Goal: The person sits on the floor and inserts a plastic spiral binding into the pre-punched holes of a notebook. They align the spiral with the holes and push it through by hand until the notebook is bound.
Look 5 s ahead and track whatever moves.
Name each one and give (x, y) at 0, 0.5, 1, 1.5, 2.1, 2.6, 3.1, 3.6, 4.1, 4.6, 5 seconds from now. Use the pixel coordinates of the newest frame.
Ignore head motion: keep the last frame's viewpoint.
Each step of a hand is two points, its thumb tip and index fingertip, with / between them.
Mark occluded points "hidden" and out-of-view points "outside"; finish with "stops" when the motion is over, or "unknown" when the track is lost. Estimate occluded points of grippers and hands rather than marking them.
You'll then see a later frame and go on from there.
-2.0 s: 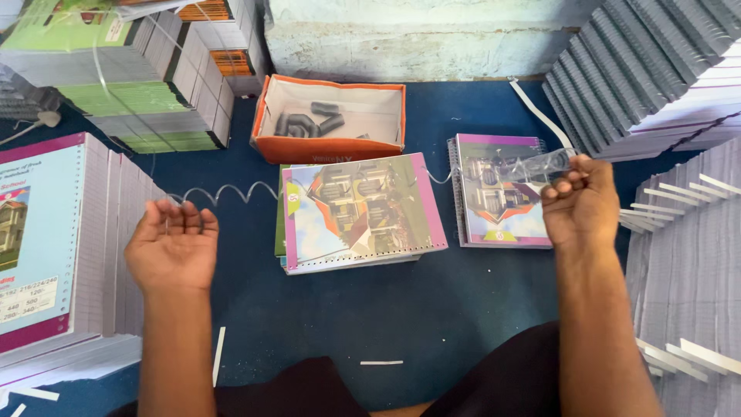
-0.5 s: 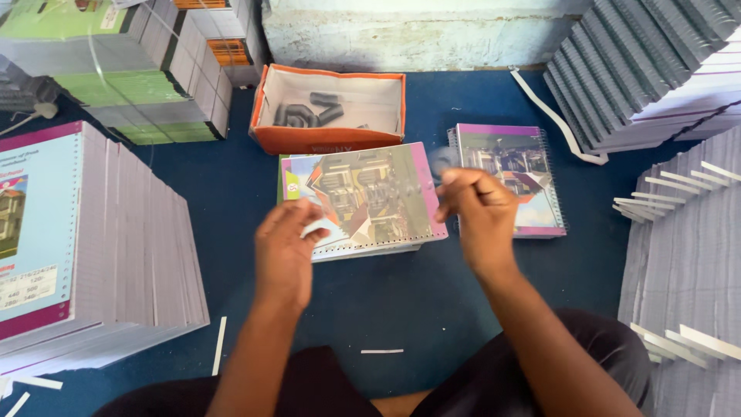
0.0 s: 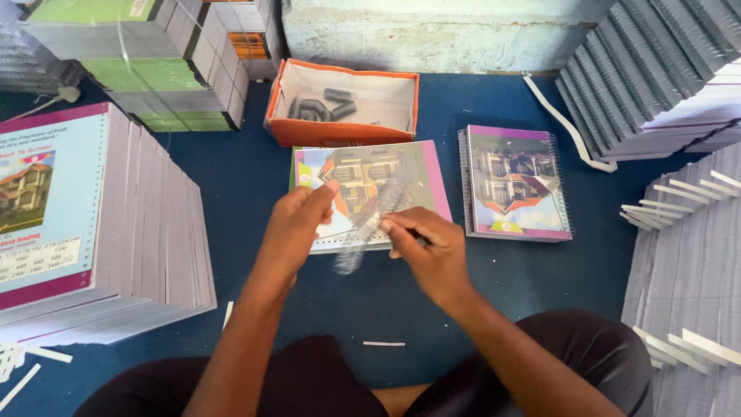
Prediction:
clear plastic spiral coil: (370, 222) (311, 250) (336, 231) (325, 247) (309, 256) (289, 259) (290, 259) (291, 260) (294, 258) (298, 258) (300, 259)
left hand: (331, 187)/(329, 213) (338, 196)/(342, 181) (316, 231)/(338, 221) (319, 256)/(319, 249) (315, 269)/(318, 247) (310, 251)/(312, 244) (311, 254)/(312, 245) (311, 250)/(309, 245) (307, 237)/(305, 252) (313, 237)/(311, 253) (315, 236)/(314, 251)
right hand: (388, 228)/(384, 220) (337, 267)/(323, 236) (346, 248)/(346, 228) (336, 258)/(335, 244) (324, 259)/(319, 262) (321, 276)/(319, 276) (319, 277)/(319, 279) (319, 278)/(317, 282) (328, 267)/(324, 272) (331, 244)/(320, 252) (331, 243)/(319, 252)

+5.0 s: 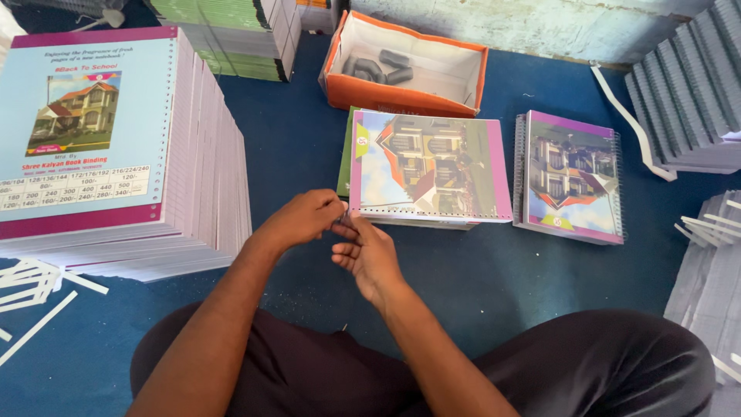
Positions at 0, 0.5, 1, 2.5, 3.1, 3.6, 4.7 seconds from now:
clear plastic spiral coil: (322, 226) (318, 233) (319, 232) (302, 240) (305, 239) (306, 235) (309, 231)
left hand: (341, 205)/(336, 220) (349, 202)/(354, 217) (350, 204)/(353, 220) (341, 215)/(338, 207) (344, 223)/(343, 217) (341, 217)/(338, 226) (346, 221)/(341, 223)

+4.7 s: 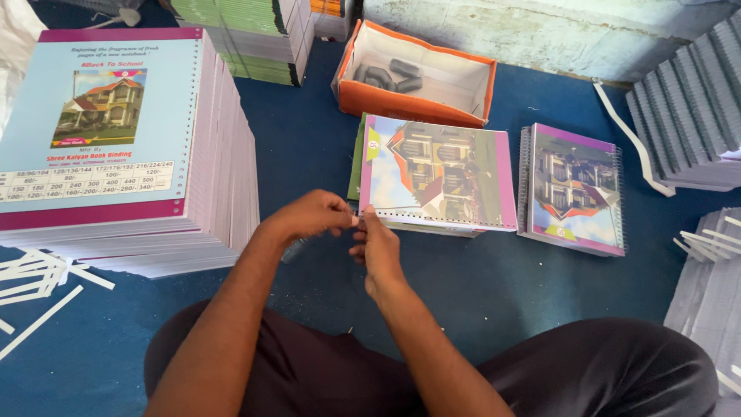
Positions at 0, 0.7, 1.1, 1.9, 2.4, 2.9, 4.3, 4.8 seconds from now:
clear plastic spiral coil: (316, 231) (318, 228) (321, 228) (322, 227) (323, 225) (325, 225) stops
left hand: (354, 221)/(347, 224) (356, 226)/(350, 211) (356, 203)/(350, 224) (347, 207)/(348, 212) (349, 216)/(351, 214) (355, 221)/(349, 225) (355, 203)/(344, 207) (351, 207)/(348, 213)
right hand: (371, 209)/(354, 226) (372, 210)/(353, 219) (361, 209)/(352, 220) (363, 212)/(359, 223) (367, 213)/(358, 223) (376, 210)/(363, 219) (366, 210)/(366, 213) (367, 214)/(368, 211)

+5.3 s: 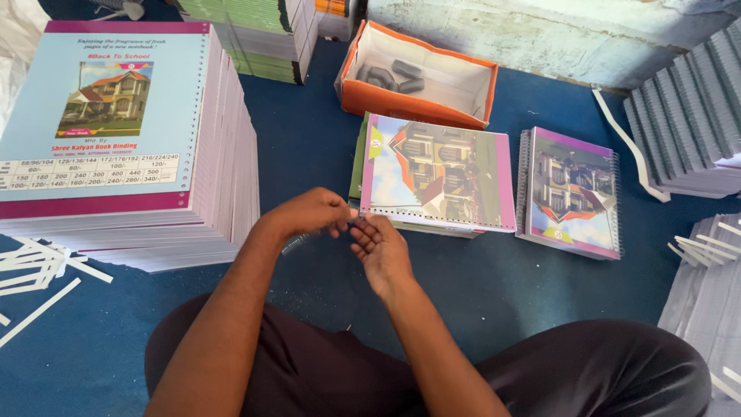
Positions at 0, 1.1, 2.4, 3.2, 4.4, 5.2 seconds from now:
left hand: (354, 212)/(348, 223) (355, 231)/(350, 212) (356, 228)/(356, 210) (360, 223)/(357, 213) (362, 222)/(356, 217) (363, 208)/(356, 224)
right hand: (371, 214)/(364, 216) (381, 204)/(361, 227) (377, 206)/(371, 217) (376, 204)/(369, 212) (391, 204)/(369, 222) (379, 210)/(376, 207)

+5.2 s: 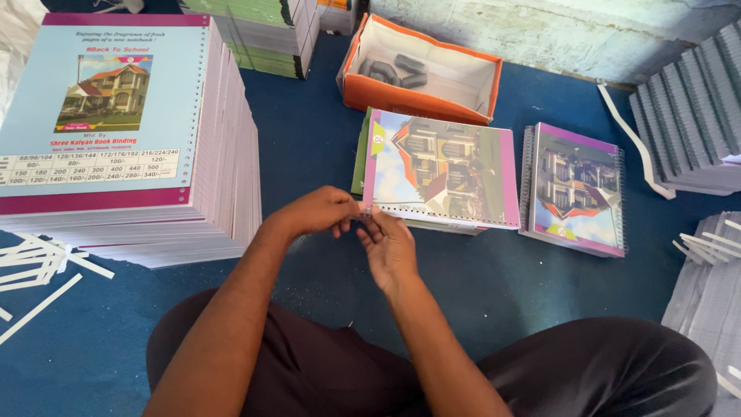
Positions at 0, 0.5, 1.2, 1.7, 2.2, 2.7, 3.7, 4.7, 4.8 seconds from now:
left hand: (364, 206)/(357, 221) (365, 224)/(360, 208) (361, 232)/(360, 210) (364, 228)/(360, 207) (362, 225)/(351, 206) (362, 222)/(358, 206) (367, 220)/(358, 211) (359, 197)/(351, 203) (361, 198)/(352, 204)
right hand: (380, 208)/(377, 205) (383, 200)/(372, 214) (381, 204)/(372, 215) (380, 206)/(372, 219) (388, 205)/(372, 219) (389, 203)/(375, 214) (396, 201)/(374, 218) (381, 210)/(383, 206) (381, 210)/(384, 207)

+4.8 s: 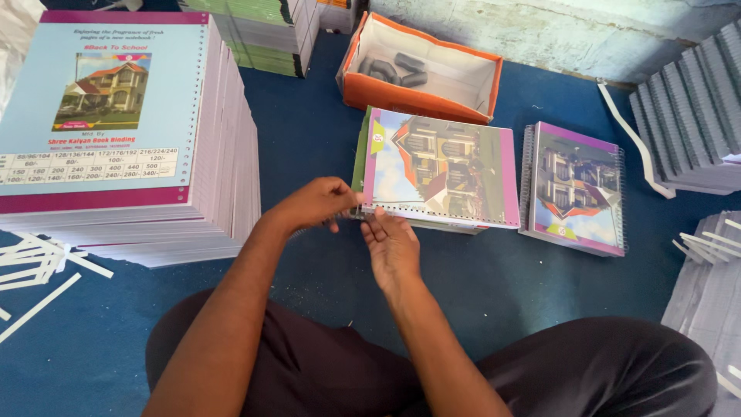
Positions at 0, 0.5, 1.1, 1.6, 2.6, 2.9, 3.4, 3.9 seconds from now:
left hand: (363, 197)/(354, 203) (358, 204)/(352, 203) (363, 203)/(357, 201) (354, 226)/(357, 191) (364, 201)/(357, 198) (359, 230)/(359, 196) (363, 200)/(357, 202) (361, 214)/(356, 197)
right hand: (382, 209)/(385, 206) (383, 209)/(379, 203) (402, 208)/(383, 208) (403, 205)/(381, 212) (387, 209)/(384, 205) (386, 208)/(383, 211) (391, 211)/(381, 210) (399, 202)/(380, 214)

